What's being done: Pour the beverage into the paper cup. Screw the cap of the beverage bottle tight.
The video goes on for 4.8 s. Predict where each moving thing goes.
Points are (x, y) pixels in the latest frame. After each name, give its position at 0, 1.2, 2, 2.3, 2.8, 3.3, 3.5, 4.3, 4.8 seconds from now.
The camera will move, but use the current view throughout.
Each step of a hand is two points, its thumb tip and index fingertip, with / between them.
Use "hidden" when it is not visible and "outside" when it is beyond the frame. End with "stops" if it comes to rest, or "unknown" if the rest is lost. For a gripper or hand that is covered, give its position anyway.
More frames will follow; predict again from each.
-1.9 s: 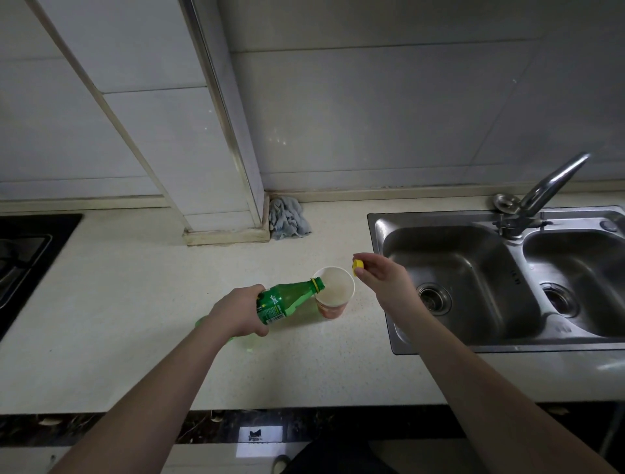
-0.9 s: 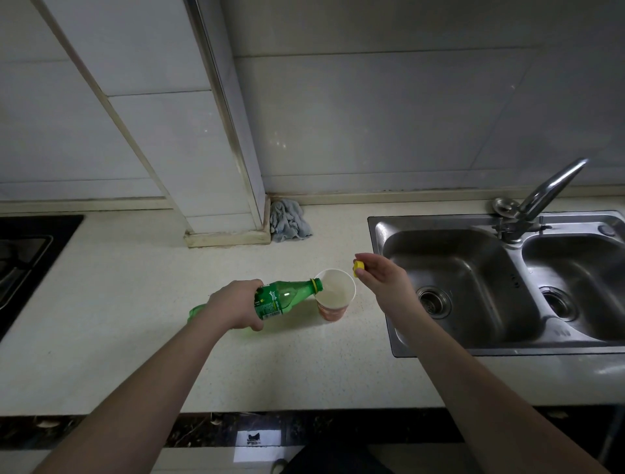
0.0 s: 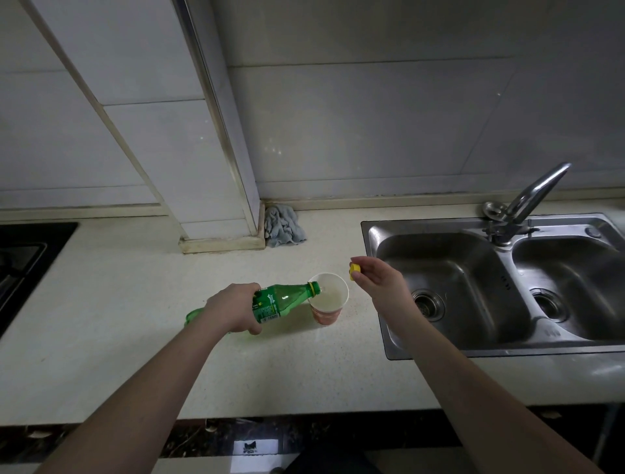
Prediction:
green soda bottle: (254, 307) (254, 306) (252, 305) (255, 305) (273, 304) (282, 304) (279, 306) (282, 304) (277, 296)
yellow bottle cap: (354, 269) (354, 270) (352, 270) (353, 271) (351, 269) (339, 263) (336, 272) (333, 264) (322, 254)
left hand: (258, 330)/(260, 302) (258, 329)/(260, 303) (256, 329)/(259, 302) (259, 328)/(261, 302) (277, 327)/(279, 294) (289, 329)/(292, 295) (286, 332)/(289, 298) (291, 330)/(294, 295) (286, 322)/(286, 289)
right hand: (353, 274)/(351, 260) (350, 275)/(351, 262) (349, 274)/(349, 262) (351, 275)/(351, 263) (350, 274)/(348, 261) (340, 274)/(335, 256) (339, 281)/(329, 262) (323, 244)/(338, 260) (331, 262)/(314, 238)

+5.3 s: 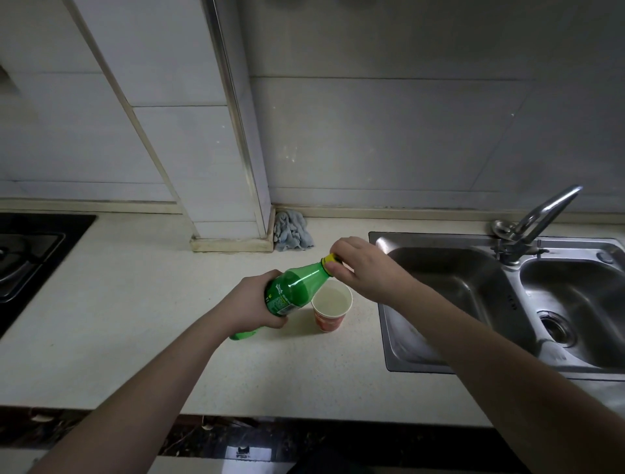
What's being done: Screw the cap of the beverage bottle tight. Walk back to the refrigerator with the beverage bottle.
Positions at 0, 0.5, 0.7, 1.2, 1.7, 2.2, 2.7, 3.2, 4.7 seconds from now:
green soda bottle: (281, 296) (288, 298) (294, 293) (297, 283) (294, 294) (252, 268) (91, 309) outside hidden
yellow bottle cap: (329, 261) (340, 271) hidden hidden hidden (241, 202) (38, 224) outside hidden
left hand: (286, 322)/(289, 287) (289, 325)/(295, 293) (298, 317)/(297, 284) (301, 307)/(297, 269) (301, 318)/(292, 279) (282, 288)/(257, 264) (139, 325)/(105, 306) outside unknown
right hand: (323, 262)/(334, 264) (333, 264)/(348, 272) (334, 248)/(355, 272) (341, 243)/(356, 264) (333, 246)/(349, 269) (303, 241)/(300, 213) (178, 270)/(178, 232) outside unknown

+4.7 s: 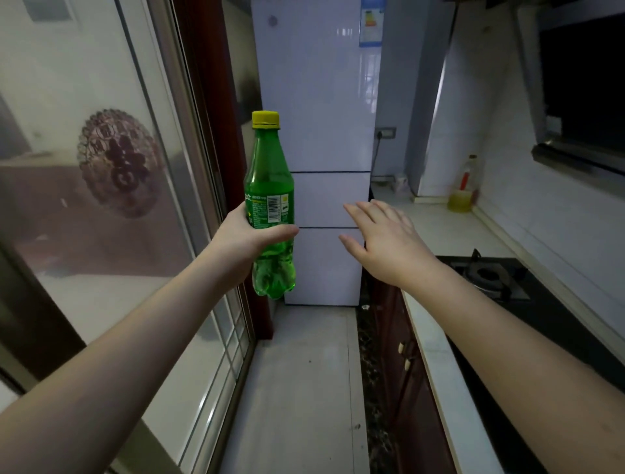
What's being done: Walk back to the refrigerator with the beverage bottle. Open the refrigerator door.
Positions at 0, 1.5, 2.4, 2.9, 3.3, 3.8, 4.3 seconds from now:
green soda bottle: (270, 207) (262, 80) (250, 86) (256, 100) (255, 107) (257, 113) (251, 120)
yellow bottle cap: (266, 119) (259, 27) (245, 47) (250, 68) (250, 76) (252, 83) (247, 88)
white upper refrigerator door: (318, 83) (318, 83) (318, 83) (318, 83) (309, 95) (311, 101) (323, 101)
left hand: (299, 231)/(286, 212) (277, 92)/(271, 83) (262, 92)/(257, 85) (266, 105)/(261, 99) (266, 111)/(259, 106) (267, 118)/(261, 112) (262, 126)/(257, 119)
right hand: (342, 232)/(347, 198) (297, 102)/(301, 85) (268, 102)/(270, 88) (265, 112)/(262, 102) (263, 124)/(263, 122) (265, 127)/(266, 125) (261, 129)/(260, 121)

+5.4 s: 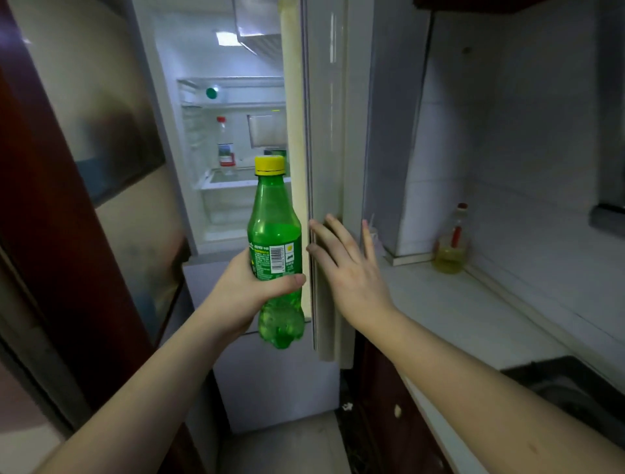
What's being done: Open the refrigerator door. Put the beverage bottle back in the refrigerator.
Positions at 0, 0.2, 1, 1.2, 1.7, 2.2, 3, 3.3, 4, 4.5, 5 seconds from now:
green soda bottle: (275, 256) (328, 267) (296, 255) (249, 239) (191, 205) (211, 185) (235, 151) (236, 146) (241, 145) stops
yellow bottle cap: (270, 165) (352, 177) (311, 172) (244, 162) (170, 141) (200, 134) (230, 112) (230, 111) (235, 113) stops
white upper refrigerator door: (322, 166) (359, 166) (345, 152) stops
left hand: (305, 281)/(296, 258) (357, 297)/(343, 268) (321, 275)/(305, 259) (276, 256)/(263, 245) (214, 220)/(207, 208) (228, 196)/(222, 188) (249, 157)/(237, 153) (249, 150)/(237, 147) (254, 150)/(240, 146) (251, 159)/(235, 154) (244, 172)/(235, 157)
right hand: (328, 262)/(314, 242) (384, 269)/(366, 240) (352, 255)/(349, 226) (302, 250)/(301, 224) (242, 209)/(246, 190) (243, 189)/(250, 177) (253, 167)/(257, 156) (254, 160)/(259, 150) (255, 157)/(259, 145) (254, 159)/(259, 148) (251, 169)/(256, 157)

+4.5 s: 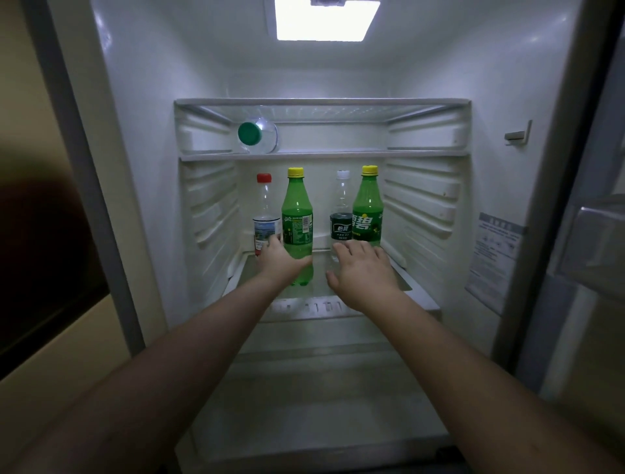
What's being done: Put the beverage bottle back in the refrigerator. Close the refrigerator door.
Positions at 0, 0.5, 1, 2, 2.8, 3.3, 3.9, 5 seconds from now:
white upper refrigerator door: (596, 274) (596, 274) (596, 274) (596, 274) (596, 274) outside outside (429, 346)
left hand: (316, 257)/(284, 240) (308, 305)/(289, 264) (299, 394)/(284, 315) unknown
right hand: (327, 267)/(336, 240) (326, 304)/(336, 269) (333, 359)/(339, 311) unknown

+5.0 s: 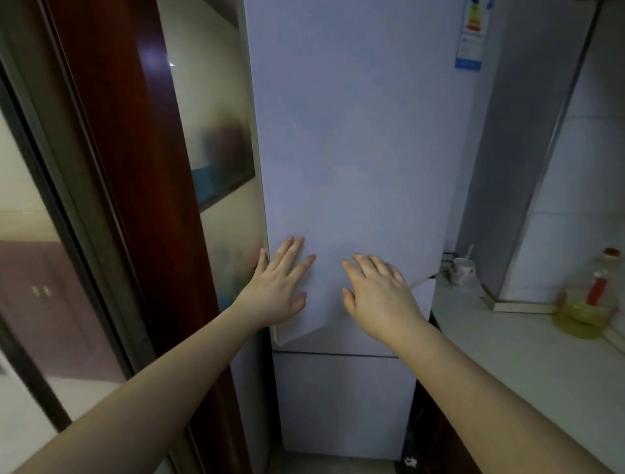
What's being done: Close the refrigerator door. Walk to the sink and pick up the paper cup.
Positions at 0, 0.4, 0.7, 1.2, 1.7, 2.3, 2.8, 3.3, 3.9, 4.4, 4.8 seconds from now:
white upper refrigerator door: (356, 156) (335, 152) (332, 151) (345, 148) (347, 145) (308, 157) (308, 157) (308, 157) (308, 157) hidden hidden
left hand: (303, 292)/(310, 253) (288, 259)/(293, 225) (297, 243)/(301, 210) (304, 229)/(304, 200) (309, 222)/(306, 197) (310, 235)/(305, 210) (376, 258)/(384, 234) (540, 328)/(545, 291) outside unknown
right hand: (344, 284)/(345, 253) (305, 248)/(307, 221) (311, 239)/(312, 211) (322, 237)/(320, 208) (321, 222)/(321, 199) (319, 232)/(325, 208) (393, 257)/(409, 237) (542, 330)/(577, 297) outside unknown

